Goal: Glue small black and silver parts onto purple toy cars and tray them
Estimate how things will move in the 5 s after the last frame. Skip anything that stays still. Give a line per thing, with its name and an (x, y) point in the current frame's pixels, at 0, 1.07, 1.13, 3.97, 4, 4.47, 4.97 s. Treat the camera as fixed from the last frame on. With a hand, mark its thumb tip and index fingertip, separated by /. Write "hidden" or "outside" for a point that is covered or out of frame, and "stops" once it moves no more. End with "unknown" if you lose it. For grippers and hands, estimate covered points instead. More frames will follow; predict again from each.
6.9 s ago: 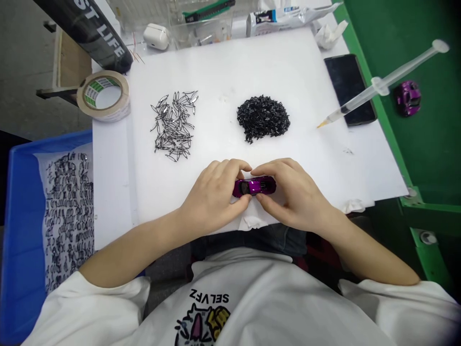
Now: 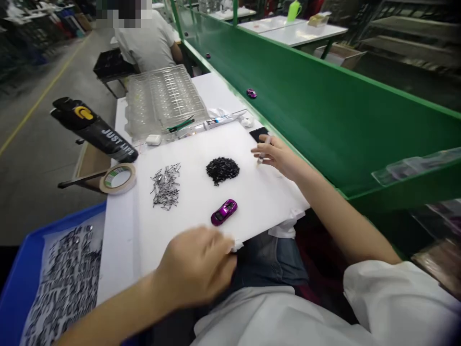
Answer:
purple toy car: (224, 211) (217, 205) (217, 205) (221, 207) stops
glue syringe with orange tip: (264, 149) (239, 182) (240, 182) hidden hidden (261, 145) (261, 145)
left hand: (232, 234)/(228, 216) (208, 212)/(211, 208) stops
right hand: (258, 145)/(257, 139) (231, 164)/(232, 193) (230, 165)/(233, 193) unknown

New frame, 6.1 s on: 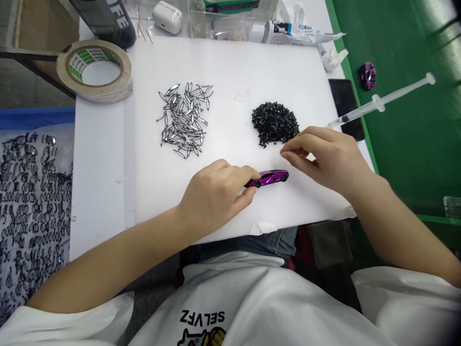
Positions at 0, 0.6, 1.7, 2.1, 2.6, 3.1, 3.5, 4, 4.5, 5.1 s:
purple toy car: (267, 178) hidden (262, 186) stops
purple toy car: (367, 76) (367, 76) (367, 76) (397, 75) (349, 103) stops
white wiping cloth: (262, 229) (262, 229) (262, 229) (262, 229) (262, 229) (262, 229) (251, 228) (244, 254) (253, 249) (262, 245)
small silver window part: hidden hidden hidden hidden hidden hidden hidden (206, 105) (278, 263) (286, 224)
right hand: (285, 156)/(283, 158) (266, 184)/(266, 184) (445, 28)/(415, 46) (385, 73)/(383, 82) outside outside (231, 114)/(216, 114) (212, 104)/(210, 104) (284, 260)/(280, 265) (293, 252)/(289, 253)

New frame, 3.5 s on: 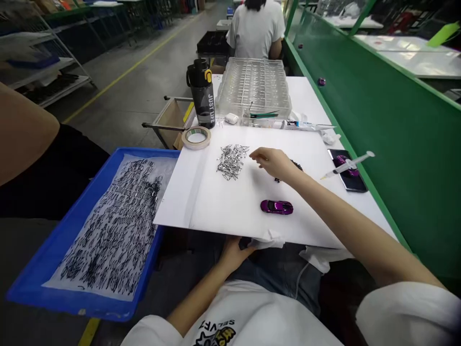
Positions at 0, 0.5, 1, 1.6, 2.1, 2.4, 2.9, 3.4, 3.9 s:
white wiping cloth: (267, 240) (258, 249) (266, 252) (274, 255) (276, 234) stops
small silver window part: hidden (247, 154) (285, 268) (290, 226) (293, 192) (285, 195) (285, 194) (281, 196) (282, 197)
left hand: (254, 247)/(246, 231) (250, 262)/(250, 266) unknown
right hand: (260, 159)/(251, 159) (250, 154)/(249, 154) (291, 267)/(287, 268) (299, 262)/(296, 262) (303, 195)/(300, 194) (294, 194)/(290, 194) (291, 193)/(288, 193) (295, 191)/(291, 188) (295, 193)/(291, 191)

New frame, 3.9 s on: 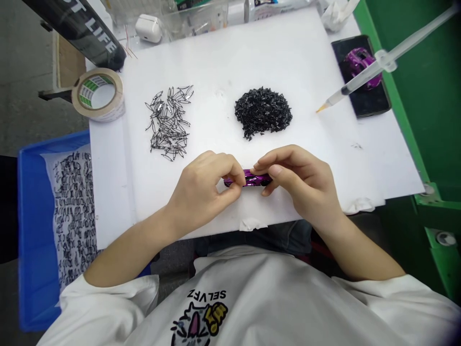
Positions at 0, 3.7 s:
left hand: (233, 180)/(239, 186) (246, 244)/(259, 228)
right hand: (269, 167)/(262, 165) (298, 143)/(296, 136)

